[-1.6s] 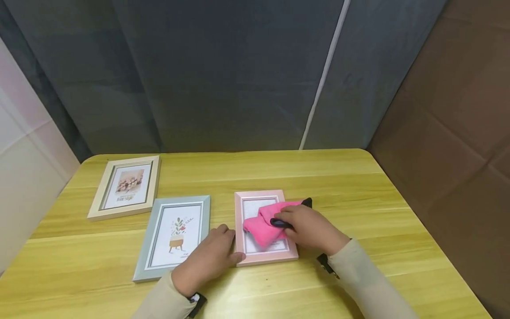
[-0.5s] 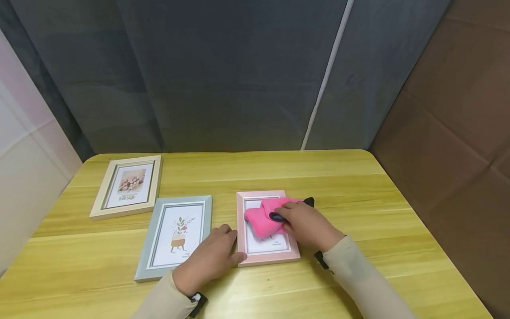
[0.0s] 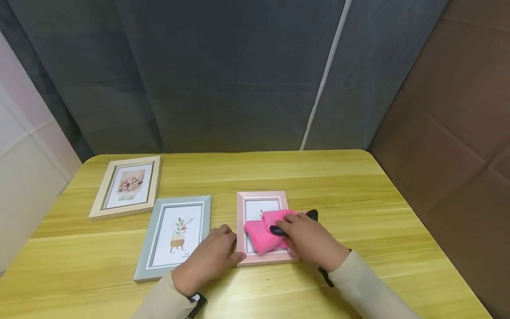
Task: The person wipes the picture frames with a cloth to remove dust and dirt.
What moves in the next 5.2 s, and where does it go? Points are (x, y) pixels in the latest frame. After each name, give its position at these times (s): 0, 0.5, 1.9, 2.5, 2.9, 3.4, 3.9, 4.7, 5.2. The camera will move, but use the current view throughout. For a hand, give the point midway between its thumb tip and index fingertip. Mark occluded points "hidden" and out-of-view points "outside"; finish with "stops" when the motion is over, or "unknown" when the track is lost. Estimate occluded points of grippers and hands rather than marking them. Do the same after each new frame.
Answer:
pink cloth with black backing: (269, 229) (266, 203) (265, 199) (265, 198) (243, 203) (264, 200) (246, 204) (242, 204) (265, 197)
right hand: (268, 230) (263, 204) (263, 199) (265, 196) (241, 204) (263, 198) (245, 204) (240, 205) (264, 196)

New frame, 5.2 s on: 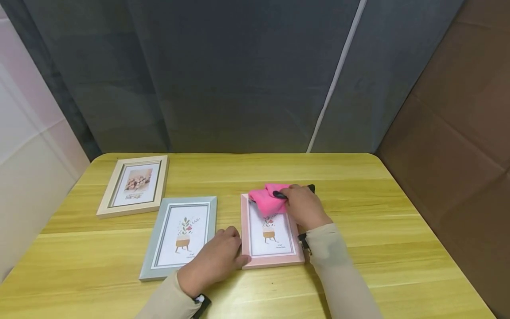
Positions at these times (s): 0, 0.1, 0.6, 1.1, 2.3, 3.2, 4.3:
pink cloth with black backing: (270, 199) (269, 199) (249, 205) (271, 197) (250, 203) (252, 223) (249, 214)
right hand: (270, 198) (268, 198) (248, 205) (270, 196) (249, 204) (245, 232) (248, 218)

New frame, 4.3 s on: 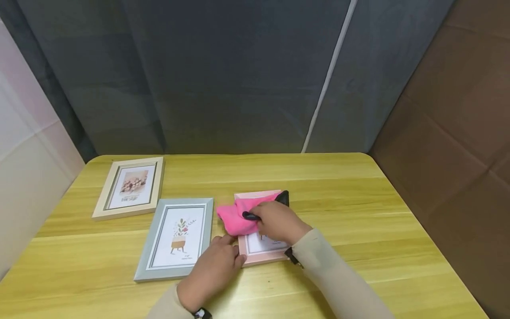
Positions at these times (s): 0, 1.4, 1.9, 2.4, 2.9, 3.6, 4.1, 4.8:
pink cloth with black backing: (245, 214) (249, 229) (243, 204) (248, 228) (244, 206) (247, 229) (264, 224) (250, 262)
left hand: (232, 255) (231, 260) (232, 254) (230, 260) (232, 255) (230, 260) (229, 224) (229, 221)
right hand: (244, 219) (245, 233) (240, 204) (245, 233) (242, 211) (249, 235) (265, 223) (245, 258)

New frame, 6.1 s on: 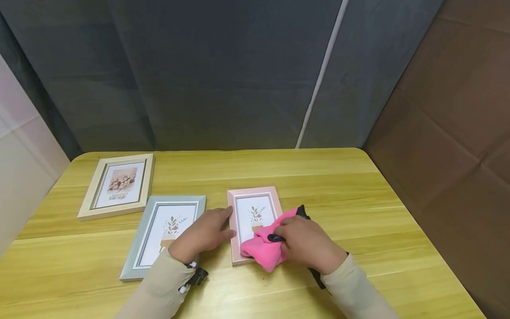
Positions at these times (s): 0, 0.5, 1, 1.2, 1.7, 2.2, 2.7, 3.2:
pink cloth with black backing: (269, 243) (243, 254) (269, 243) (262, 248) (251, 253) (258, 247) (239, 257) (267, 242)
right hand: (269, 241) (244, 248) (269, 243) (261, 246) (252, 250) (258, 247) (241, 253) (272, 237)

